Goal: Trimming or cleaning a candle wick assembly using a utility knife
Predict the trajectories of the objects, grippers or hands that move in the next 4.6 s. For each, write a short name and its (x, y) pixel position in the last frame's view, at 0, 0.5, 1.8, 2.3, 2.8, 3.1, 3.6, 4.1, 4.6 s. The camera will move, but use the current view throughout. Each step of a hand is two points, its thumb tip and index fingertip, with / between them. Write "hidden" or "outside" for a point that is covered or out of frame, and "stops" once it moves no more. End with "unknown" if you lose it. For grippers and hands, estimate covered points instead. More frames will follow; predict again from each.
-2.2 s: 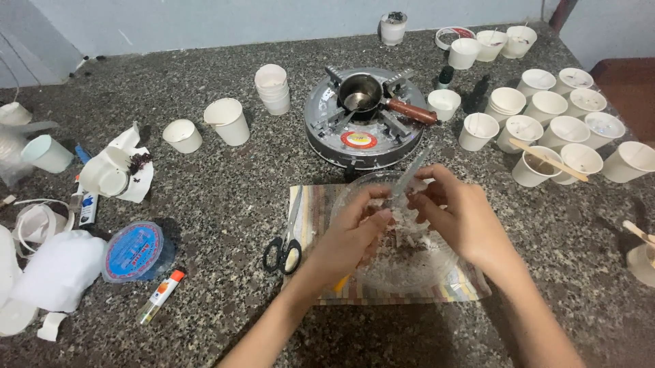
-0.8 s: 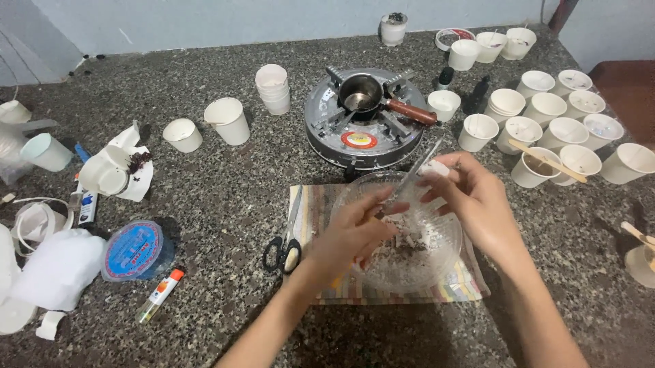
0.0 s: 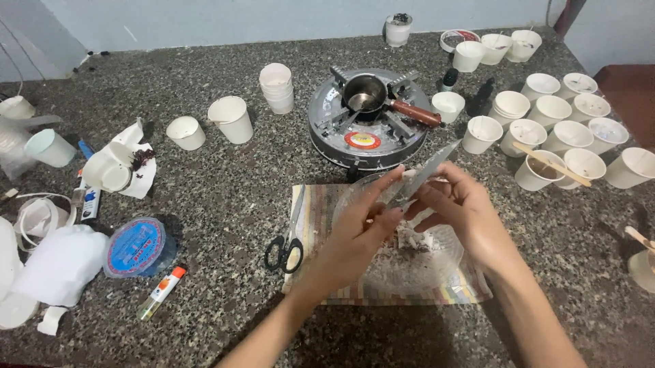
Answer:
knife with yellow handle: (404, 195) (414, 207) (406, 194) (416, 207) (414, 200) (411, 199) (408, 198) (407, 194) (414, 205)
small white wax candle piece: (413, 182) (420, 182) (414, 196) (421, 182) (420, 183) (416, 186) (411, 193) (409, 194) (419, 185)
left hand: (392, 212)/(396, 175) (406, 221)/(408, 175) (398, 207)/(405, 189) (409, 223)/(412, 179) (404, 216)/(410, 177) (404, 214)/(409, 182) (400, 210)/(404, 192) (398, 209)/(400, 193) (409, 217)/(413, 176)
right hand: (420, 191)/(407, 179) (439, 186)/(420, 188) (427, 195)/(421, 201) (443, 184)/(428, 187) (439, 193)/(422, 185) (433, 197)/(417, 184) (425, 198)/(406, 187) (421, 195)/(406, 197) (437, 186)/(439, 193)

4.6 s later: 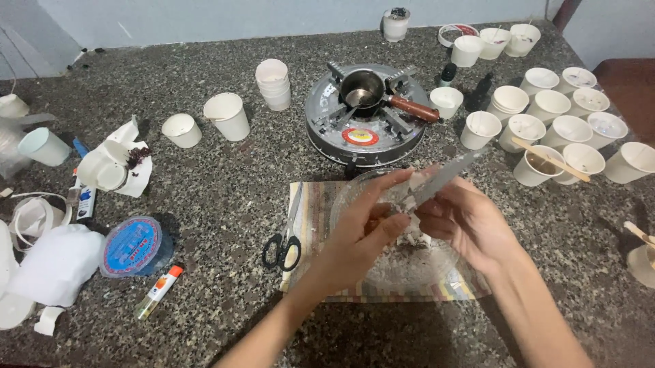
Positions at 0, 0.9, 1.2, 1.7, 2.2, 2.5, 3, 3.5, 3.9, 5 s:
knife with yellow handle: (411, 202) (408, 198) (412, 200) (413, 197) (427, 200) (420, 196) (425, 199) (418, 195) (423, 198) (423, 199)
right hand: (435, 183)/(437, 190) (427, 190)/(432, 193) (432, 191)/(439, 193) (430, 188)/(431, 188) (434, 184)/(422, 183) (429, 192)/(419, 184) (437, 186)/(423, 179) (427, 193)/(420, 186) (433, 190)/(420, 183) (435, 188)/(426, 181)

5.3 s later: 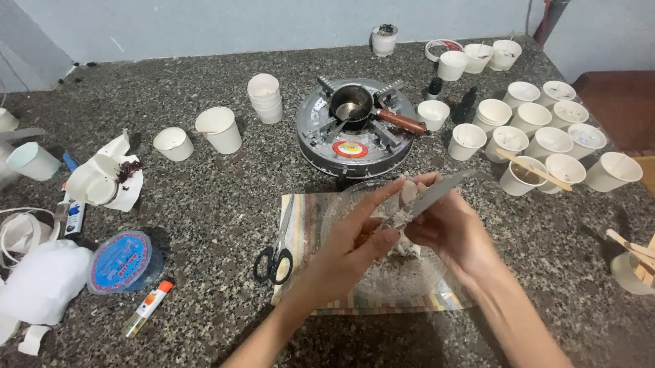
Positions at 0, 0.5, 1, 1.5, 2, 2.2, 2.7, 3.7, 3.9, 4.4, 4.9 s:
knife with yellow handle: (410, 212) (401, 205) (406, 211) (404, 207) (398, 201) (408, 210) (400, 207) (404, 211) (404, 210) (406, 209) (409, 214)
left hand: (397, 230)/(403, 181) (389, 224)/(395, 196) (395, 229)/(399, 190) (391, 222)/(399, 184) (381, 217)/(394, 197) (391, 226)/(399, 191) (387, 221)/(395, 194) (395, 226)/(404, 188) (393, 227)/(401, 187) (396, 228)/(403, 185) (396, 232)/(399, 185)
right hand: (427, 192)/(413, 195) (413, 206)/(415, 212) (424, 200)/(407, 183) (420, 205)/(403, 188) (411, 207)/(392, 190) (420, 199)/(402, 183) (413, 208)/(399, 194) (417, 198)/(403, 182) (417, 201)/(402, 181) (406, 192)/(402, 192) (409, 191)/(400, 191)

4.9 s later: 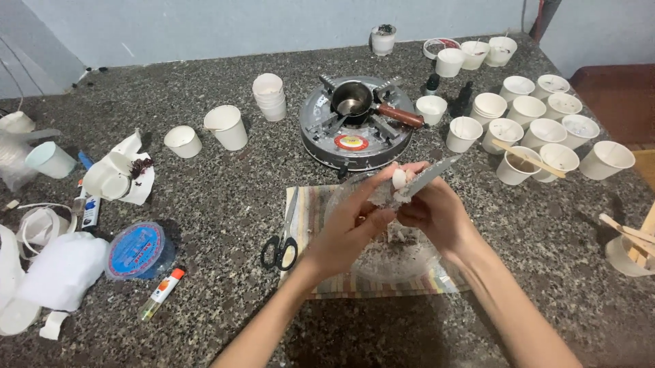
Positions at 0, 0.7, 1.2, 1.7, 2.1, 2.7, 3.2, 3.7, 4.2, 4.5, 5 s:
knife with yellow handle: (404, 195) (403, 197) (404, 196) (399, 191) (391, 186) (405, 198) (404, 197) (404, 197) (405, 196) (405, 195) (400, 191)
small white wax candle piece: (399, 179) (400, 179) (400, 179) (396, 184) (395, 192) (401, 180) (399, 181) (401, 179) (401, 179) (399, 180) (396, 184)
left hand: (393, 211)/(395, 169) (397, 211)/(399, 167) (393, 211)/(396, 171) (388, 206)/(393, 178) (383, 200)/(386, 186) (395, 210)/(398, 173) (393, 211)/(395, 175) (393, 211)/(395, 172) (395, 210)/(397, 170) (396, 208)/(398, 168) (389, 208)/(391, 180)
right hand: (406, 176)/(397, 176) (405, 180)/(394, 175) (405, 176)/(400, 175) (406, 190)/(391, 182) (402, 194)/(390, 188) (405, 180)/(395, 180) (408, 177)/(398, 180) (404, 173)/(395, 178) (404, 175)/(398, 176) (402, 180)/(397, 180) (401, 191)/(388, 181)

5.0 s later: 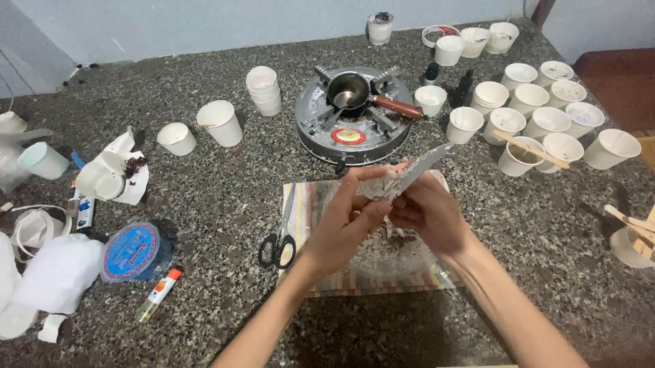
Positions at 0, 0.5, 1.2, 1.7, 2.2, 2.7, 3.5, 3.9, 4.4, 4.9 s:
right hand: (400, 186)/(386, 176) (404, 189)/(390, 172) (404, 173)/(396, 174) (408, 179)/(396, 182) (405, 172)/(397, 173) (398, 176)/(391, 174) (409, 188)/(384, 177) (408, 188)/(386, 173) (409, 174)/(392, 171) (404, 181)/(390, 176)

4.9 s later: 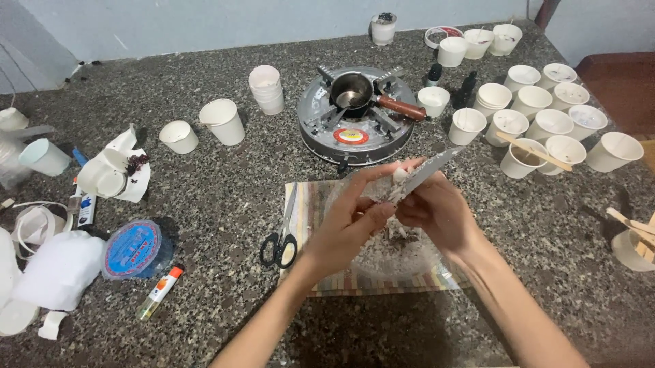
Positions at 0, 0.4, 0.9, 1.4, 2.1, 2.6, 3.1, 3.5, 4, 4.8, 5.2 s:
knife with yellow handle: (404, 188) (400, 186) (399, 185) (393, 181) (391, 181) (397, 183) (388, 178) (396, 182) (400, 183) (397, 182) (389, 178)
left hand: (391, 204)/(397, 167) (388, 201)/(395, 172) (388, 199)/(395, 177) (384, 195)/(389, 179) (382, 197)/(390, 168) (385, 199)/(388, 166) (380, 195)/(384, 173) (385, 199)/(389, 168) (387, 201)/(389, 170) (385, 199)/(389, 172) (381, 196)/(387, 172)
right hand: (408, 181)/(394, 176) (407, 185)/(390, 180) (409, 190)/(394, 180) (406, 180)/(394, 181) (408, 177)/(396, 159) (412, 185)/(395, 151) (395, 188)/(392, 182) (403, 183)/(390, 158) (405, 181)/(394, 158) (405, 182)/(395, 160) (397, 184)/(392, 167)

